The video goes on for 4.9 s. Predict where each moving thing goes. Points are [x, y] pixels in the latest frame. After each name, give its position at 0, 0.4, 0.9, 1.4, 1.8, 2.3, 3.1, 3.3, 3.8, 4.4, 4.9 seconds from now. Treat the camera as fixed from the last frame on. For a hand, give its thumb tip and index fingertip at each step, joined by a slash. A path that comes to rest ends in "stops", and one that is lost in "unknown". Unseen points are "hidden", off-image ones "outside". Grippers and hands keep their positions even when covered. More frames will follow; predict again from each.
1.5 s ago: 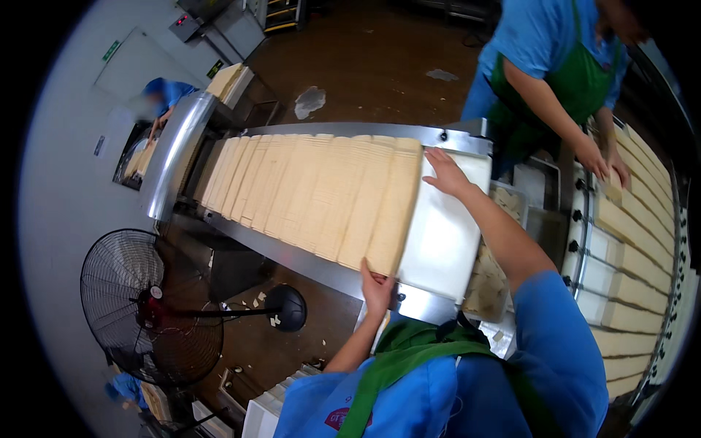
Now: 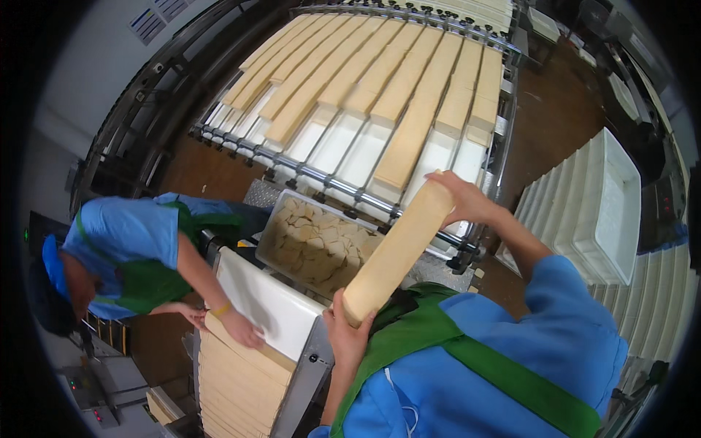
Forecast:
long stack of beige slices: [398, 250] [455, 213] [462, 179] [460, 136] stops
long stack of beige slices: hidden hidden [243, 361] [243, 361] [240, 355] [236, 349] [276, 309] [313, 275] [419, 195] [437, 126] [437, 126]
left hand: [370, 315]/[339, 290] [424, 278]/[404, 252] [436, 239]/[417, 216] [329, 296]/[309, 292] [300, 365]/[287, 379] [298, 359]/[279, 369] [297, 350]/[264, 339] [321, 327]/[283, 310] [394, 251]/[373, 225] [343, 254]/[317, 252] [303, 371]/[297, 371]
right hand: [441, 226]/[429, 177] [448, 154]/[466, 149] [461, 130]/[480, 113] [337, 264]/[321, 241] [270, 308]/[247, 295] [225, 316]/[211, 309] [317, 283]/[293, 249] [358, 246]/[338, 203] [424, 159]/[437, 133] [409, 215]/[404, 182] [367, 221]/[350, 209]

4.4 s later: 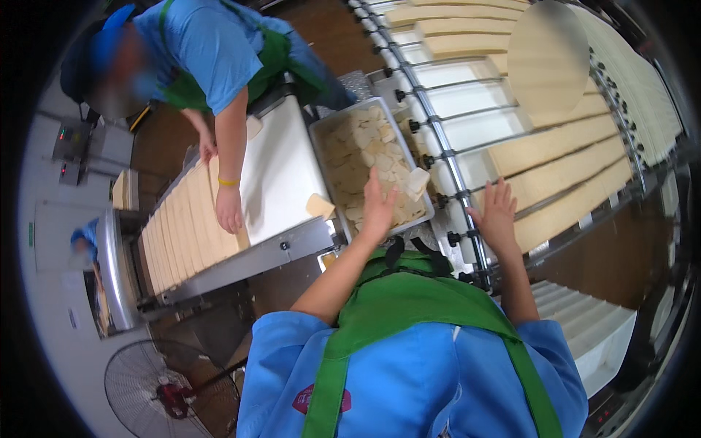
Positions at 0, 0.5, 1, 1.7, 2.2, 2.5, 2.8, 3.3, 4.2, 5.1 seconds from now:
long stack of beige slices: hidden [212, 211] [206, 210] [211, 203] [259, 190] [272, 179] [329, 125] [461, 91] [500, 84] [500, 84]
left hand: [396, 188]/[375, 168] [268, 250]/[263, 245] [243, 246]/[224, 251] [247, 247]/[225, 246] [264, 241]/[240, 224] [264, 228]/[242, 208] [299, 179]/[272, 149] [397, 109]/[396, 78] [335, 200]/[324, 178] [338, 234]/[335, 220]
right hand: [471, 210]/[491, 183] [435, 182]/[432, 160] [305, 220]/[293, 206] [221, 172]/[216, 161] [293, 171]/[306, 137] [313, 185]/[313, 144] [379, 136]/[387, 91] [455, 90]/[481, 88] [537, 127]/[546, 117] [539, 132]/[544, 119]

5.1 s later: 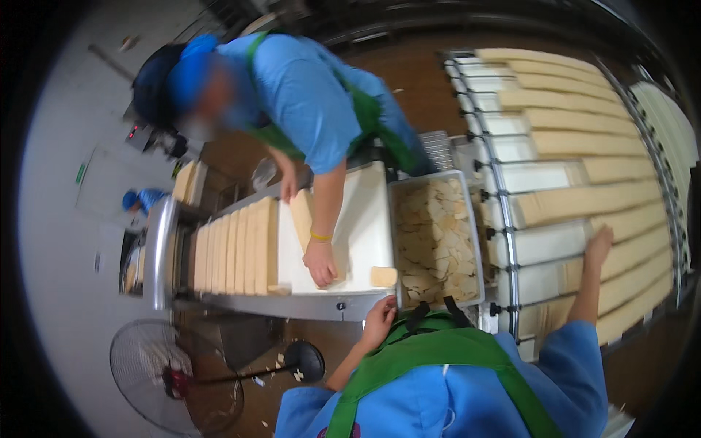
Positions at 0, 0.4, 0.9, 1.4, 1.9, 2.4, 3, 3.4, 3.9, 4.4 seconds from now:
long stack of beige slices: [264, 246] [264, 246] [264, 246] [281, 249] [274, 245] [285, 246] [345, 248] [454, 246] [530, 245] [559, 238]
left hand: [393, 311]/[394, 297] [383, 317]/[385, 306] [362, 301]/[361, 295] [294, 292]/[279, 292] [300, 291]/[281, 285] [307, 296]/[285, 283] [320, 283]/[306, 255] [396, 269]/[387, 234] [473, 253]/[477, 227] [500, 260]/[503, 226]
right hand: [597, 238]/[604, 225] [590, 228]/[600, 217] [530, 230]/[538, 203] [484, 243]/[485, 223] [318, 237]/[310, 218] [301, 214]/[303, 199] [377, 263]/[390, 223] [496, 262]/[522, 218] [565, 221]/[580, 226] [567, 224]/[589, 216]

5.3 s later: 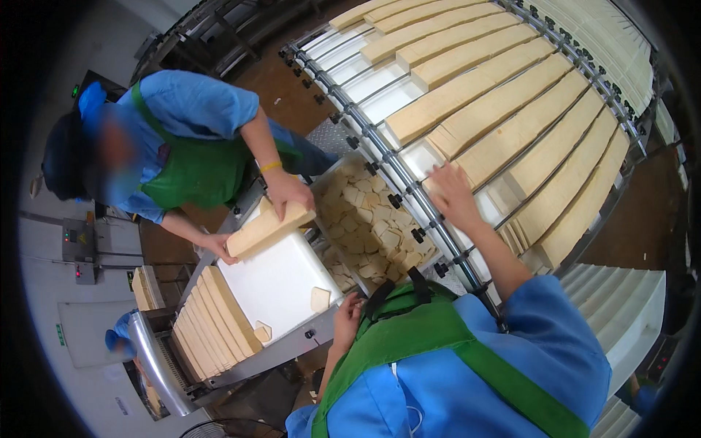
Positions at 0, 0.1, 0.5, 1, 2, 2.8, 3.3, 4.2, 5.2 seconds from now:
long stack of beige slices: [490, 153] [479, 143] [479, 143] [479, 143] [479, 143] [479, 143] [479, 143] hidden hidden
long stack of beige slices: [231, 310] [231, 310] [231, 310] [231, 310] [226, 308] [263, 298] [309, 285] [486, 217] [502, 256]
left hand: [361, 306]/[357, 293] [356, 306]/[353, 294] [311, 302]/[300, 297] [312, 286]/[295, 278] [273, 334]/[256, 339] [286, 324]/[259, 315] [302, 316]/[271, 293] [429, 266]/[416, 234] [461, 285]/[456, 245]
right hand: [429, 200]/[424, 180] [433, 172]/[437, 141] [437, 146]/[452, 119] [417, 210]/[410, 198] [233, 271]/[221, 259] [296, 278]/[293, 237] [369, 269]/[365, 221] [488, 190]/[503, 174] [491, 242]/[496, 239]

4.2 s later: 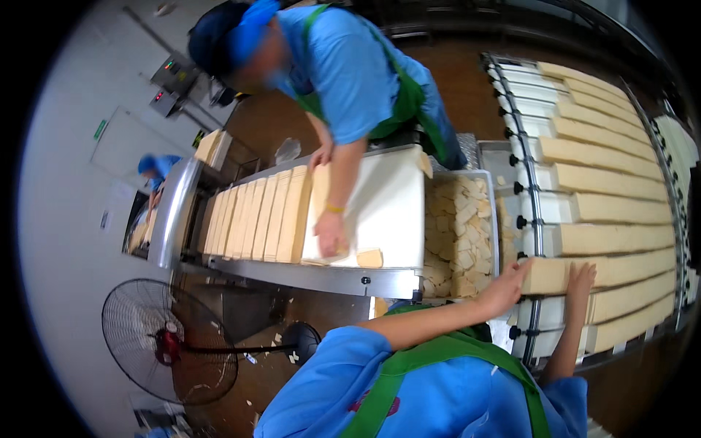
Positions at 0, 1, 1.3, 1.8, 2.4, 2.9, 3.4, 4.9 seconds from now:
long stack of beige slices: [575, 274] [567, 307] [572, 312] [588, 302] [616, 301] stops
long stack of beige slices: hidden [319, 214] [319, 214] [319, 214] [319, 214] [321, 210] [324, 208] [526, 351]
left hand: [515, 286]/[524, 253] [523, 318]/[541, 283] [523, 316]/[544, 282] [540, 311]/[553, 282] [394, 250]/[386, 237] [329, 261]/[306, 254] [336, 261]/[312, 248] [455, 349]/[470, 317]
right hand: [570, 267]/[586, 264] [554, 304]/[556, 307] [557, 305]/[567, 308] [579, 302]/[599, 301] [500, 270]/[510, 247] [395, 218]/[392, 199] [339, 178]/[335, 163] [564, 335]/[576, 334]

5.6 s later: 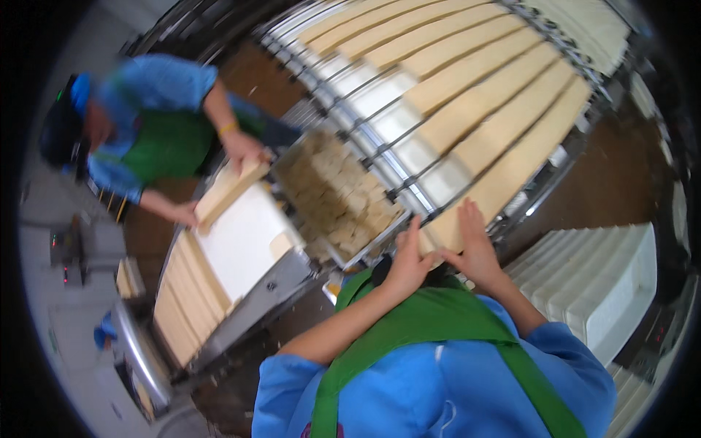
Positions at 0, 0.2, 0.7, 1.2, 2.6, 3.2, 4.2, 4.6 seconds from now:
long stack of beige slices: [482, 203] [479, 199] [504, 169] [514, 167] stops
white plastic bin: [622, 293] [622, 293] [622, 293] [622, 293] [627, 291] [636, 282] [461, 346] [439, 317]
small bunch of beige slices: [282, 243] [282, 243] [287, 237] [299, 204] hidden hidden hidden hidden
left hand: [430, 254]/[416, 217] [428, 254]/[417, 215] [294, 237]/[282, 225] [304, 220]/[296, 220] [322, 255]/[318, 250] [324, 262]/[321, 258] [335, 267]/[336, 262] [332, 267]/[333, 262]
right hand: [440, 252]/[463, 208] [442, 252]/[459, 211] [455, 181]/[464, 149] [584, 261]/[587, 265] [587, 328]/[582, 336] [574, 311]/[571, 318] [499, 392]/[494, 390] [499, 394]/[493, 389]

